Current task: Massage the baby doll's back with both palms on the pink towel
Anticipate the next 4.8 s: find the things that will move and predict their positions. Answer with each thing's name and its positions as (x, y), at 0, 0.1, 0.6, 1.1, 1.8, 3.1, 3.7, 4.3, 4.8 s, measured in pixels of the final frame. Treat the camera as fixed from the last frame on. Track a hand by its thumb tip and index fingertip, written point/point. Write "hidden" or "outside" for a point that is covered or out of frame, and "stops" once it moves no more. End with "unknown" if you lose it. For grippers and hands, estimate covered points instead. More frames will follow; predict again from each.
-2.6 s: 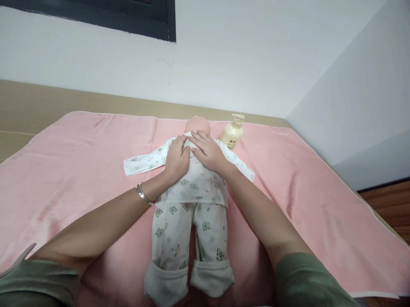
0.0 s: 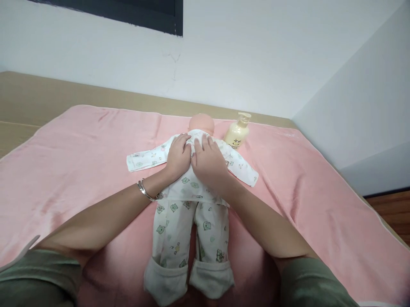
left hand: (187, 144)/(193, 137) (187, 144)/(194, 136) (193, 143)/(195, 137) (195, 144)/(197, 147) (193, 142)/(193, 147) (195, 143)/(196, 136) (194, 138)/(194, 143) (192, 142)/(191, 147) (191, 140)/(190, 148)
right hand: (195, 152)/(196, 138) (192, 154)/(186, 141) (200, 149)/(203, 139) (201, 143)/(207, 141) (203, 151)/(206, 156) (203, 142)/(203, 135) (202, 147)/(199, 147) (202, 146)/(203, 152) (200, 147)/(201, 147)

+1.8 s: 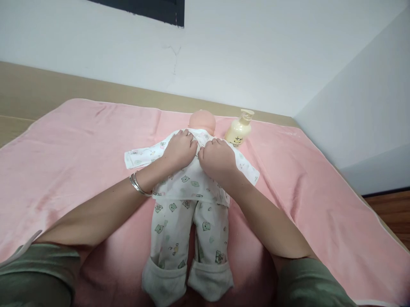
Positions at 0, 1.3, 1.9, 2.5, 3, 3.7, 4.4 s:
left hand: (193, 139)/(193, 145) (195, 141)/(196, 133) (195, 135)/(194, 140) (192, 139)/(191, 145) (191, 137)/(189, 146) (192, 137)/(193, 137) (190, 137)/(192, 142)
right hand: (203, 149)/(206, 154) (203, 140)/(204, 133) (202, 145)/(200, 145) (202, 144)/(203, 150) (200, 145)/(202, 145) (198, 145)/(200, 131) (198, 147)/(198, 142)

